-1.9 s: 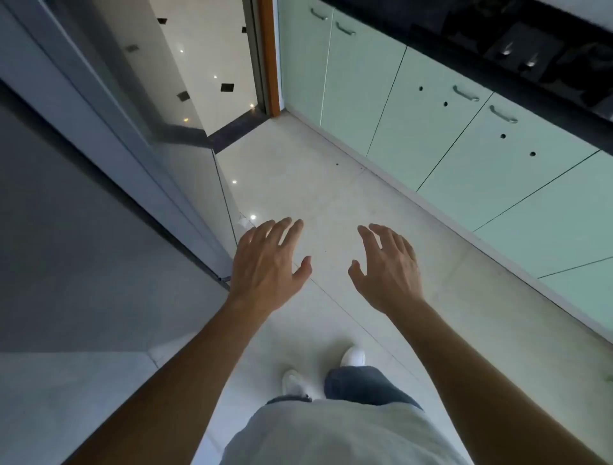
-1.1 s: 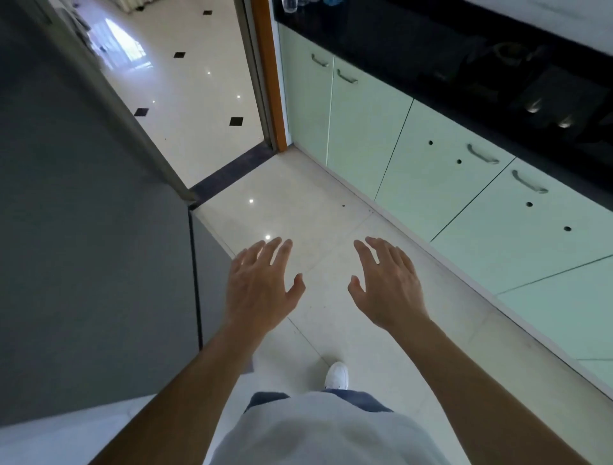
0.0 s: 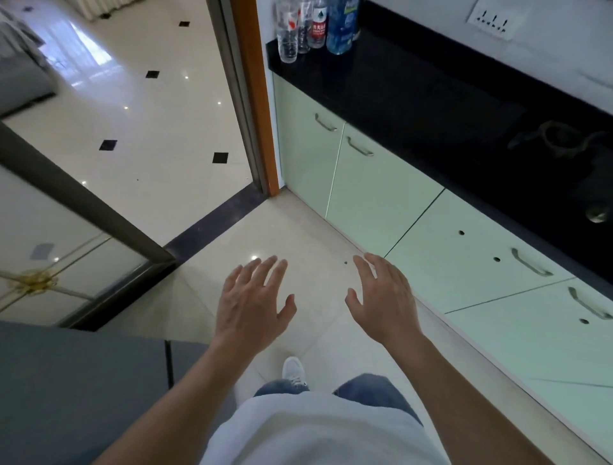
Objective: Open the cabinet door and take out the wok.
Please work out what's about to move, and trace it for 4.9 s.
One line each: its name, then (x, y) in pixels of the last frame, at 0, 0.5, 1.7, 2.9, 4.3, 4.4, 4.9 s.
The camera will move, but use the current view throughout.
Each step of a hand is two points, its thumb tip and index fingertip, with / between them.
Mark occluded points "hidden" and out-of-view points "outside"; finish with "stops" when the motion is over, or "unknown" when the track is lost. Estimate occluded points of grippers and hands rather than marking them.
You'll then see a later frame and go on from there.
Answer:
pale green cabinet door: (306, 149) (306, 149) (306, 149) (321, 146) (272, 117) (272, 114) (265, 121)
pale green cabinet door: (378, 192) (378, 192) (378, 192) (370, 187) (378, 216) (379, 216) (379, 228)
left hand: (291, 298)/(280, 266) (303, 205)/(296, 185) (323, 92)/(325, 85) (327, 136)/(331, 127) (260, 146)/(272, 119) (262, 150)/(287, 135) (268, 166)/(278, 152)
right hand: (353, 295)/(362, 266) (342, 215)/(351, 194) (364, 107)/(378, 95) (339, 145)/(350, 143) (336, 213)/(363, 195) (332, 214)/(353, 194) (322, 222)/(343, 220)

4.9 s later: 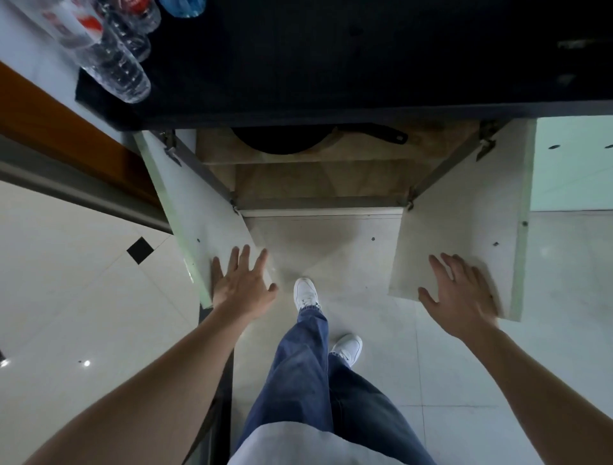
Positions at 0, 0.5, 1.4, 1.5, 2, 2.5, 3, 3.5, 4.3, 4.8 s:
pale green cabinet door: (196, 216) (176, 237) (182, 234) stops
pale green cabinet door: (465, 222) (491, 230) (483, 195) stops
black wok with long handle: (284, 138) (284, 138) (284, 138) (286, 138) (296, 138) (313, 141) (314, 146) (328, 167) (405, 261) outside
left hand: (277, 281)/(264, 244) (244, 281)/(229, 250) (359, 137)/(359, 144) (364, 132)/(363, 138) (348, 152)/(350, 153) (336, 179)/(340, 179) (338, 181)/(341, 180) (345, 231)/(347, 226) (412, 409)/(417, 400) (528, 438)/(538, 416)
right hand: (422, 291)/(436, 261) (442, 295)/(456, 266) (383, 142)/(396, 128) (382, 141)/(393, 127) (357, 185)/(365, 181) (322, 199)/(326, 202) (325, 198)/(331, 208) (325, 246)/(329, 259) (376, 430)/(375, 459) (462, 463)/outside

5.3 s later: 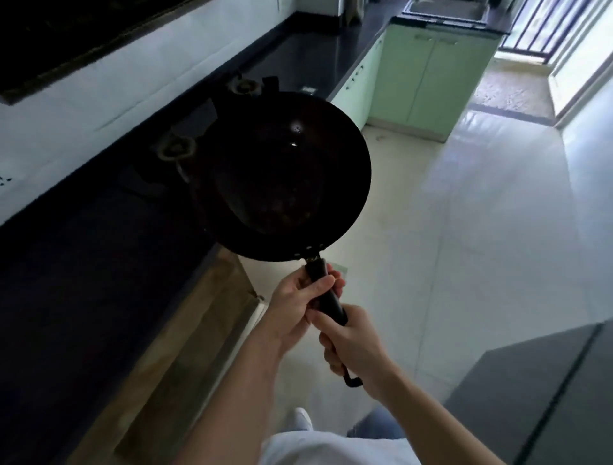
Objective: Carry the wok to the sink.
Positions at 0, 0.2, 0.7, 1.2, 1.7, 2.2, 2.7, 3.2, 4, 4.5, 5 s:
black wok with long handle: (282, 176) (331, 159) (433, 129) (503, 86) (503, 58) (495, 35) (504, 24) (496, 9) outside outside outside
left hand: (333, 282)/(335, 272) (362, 263)/(367, 254) (444, 214)/(444, 213) (509, 160)/(507, 161) (506, 116)/(504, 119) (497, 75)/(495, 81) (512, 54)/(509, 59) (510, 34)/(506, 39) (476, 7)/(474, 12) stops
right hand: (311, 317)/(319, 329) (338, 294)/(341, 305) (424, 226)/(428, 236) (491, 167)/(494, 176) (490, 121)/(496, 127) (483, 76)/(484, 82) (499, 57)/(503, 60) (502, 34)/(505, 36) (468, 5)/(469, 8) (470, 0)/(472, 2) outside/(470, 3)

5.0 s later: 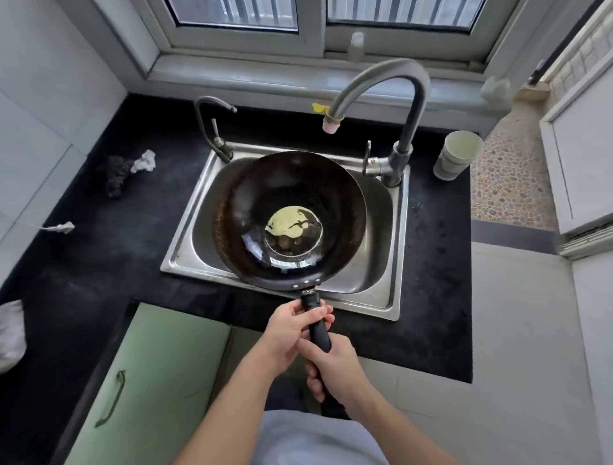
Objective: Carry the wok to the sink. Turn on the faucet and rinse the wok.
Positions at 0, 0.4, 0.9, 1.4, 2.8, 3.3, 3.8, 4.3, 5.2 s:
black wok with long handle: (290, 221) (285, 220) (283, 220) (289, 218) (295, 210) (297, 211) (297, 211) (296, 210) (280, 212)
left hand: (325, 312)/(326, 309) (306, 311)/(308, 306) (291, 314)/(296, 311) (286, 319)/(288, 323) (287, 303)/(288, 312) (286, 303)/(290, 312) (286, 302)/(289, 313) (288, 305)/(290, 315) (285, 311)/(291, 310)
right hand: (298, 342)/(301, 359) (278, 333)/(278, 349) (262, 334)/(260, 348) (263, 327)/(259, 337) (356, 170)/(366, 143) (355, 174)/(366, 140) (352, 176)/(363, 141) (353, 180)/(363, 144) (258, 328)/(261, 332)

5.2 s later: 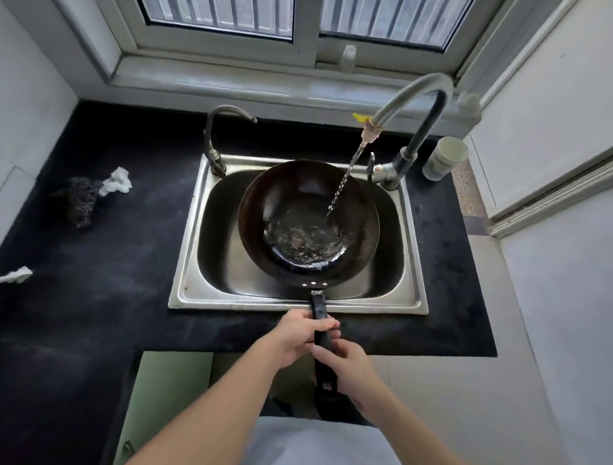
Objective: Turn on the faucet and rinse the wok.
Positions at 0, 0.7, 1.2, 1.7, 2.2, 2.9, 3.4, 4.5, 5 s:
black wok with long handle: (308, 224) (314, 227) (315, 227) (315, 225) (311, 209) (307, 208) (293, 225) (313, 235) (303, 220)
left hand: (334, 326)/(335, 325) (336, 321)/(340, 321) (348, 325)/(352, 319) (347, 318)/(348, 314) (346, 305)/(345, 299) (350, 299)/(346, 294) (339, 317)/(337, 310) (354, 327)/(350, 319) (347, 311)/(343, 304)
right hand: (311, 351)/(312, 354) (314, 340)/(315, 352) (330, 346)/(330, 363) (330, 336)/(327, 338) (329, 321)/(325, 329) (330, 322)/(329, 324) (317, 343)/(322, 354) (328, 359)/(332, 359) (323, 346)/(326, 342)

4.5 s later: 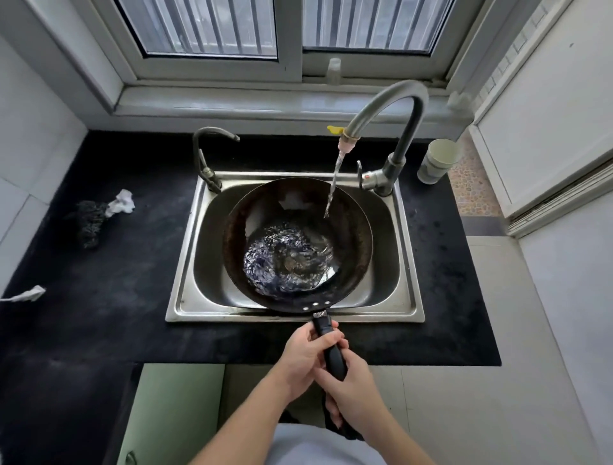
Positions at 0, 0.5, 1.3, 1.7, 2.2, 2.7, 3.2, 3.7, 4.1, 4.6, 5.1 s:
black wok with long handle: (298, 245) (286, 232) (294, 237) (285, 246) (270, 229) (290, 243) (329, 249) (305, 240) (307, 241) (278, 229) (258, 222)
left hand: (340, 336)/(338, 328) (332, 321)/(330, 314) (338, 325)/(337, 319) (329, 330)/(329, 326) (319, 312)/(318, 308) (337, 325)/(336, 320) (378, 336)/(378, 326) (362, 326)/(361, 316) (361, 328)/(362, 320) (332, 311)/(330, 307) (314, 306)/(311, 305)
right hand: (313, 369)/(318, 369) (307, 357)/(311, 352) (313, 360)/(318, 349) (304, 369)/(310, 360) (295, 351)/(300, 343) (314, 362)/(322, 357) (353, 365)/(356, 352) (338, 357)/(341, 347) (337, 362)/(342, 356) (307, 348)/(314, 342) (297, 349)/(301, 341)

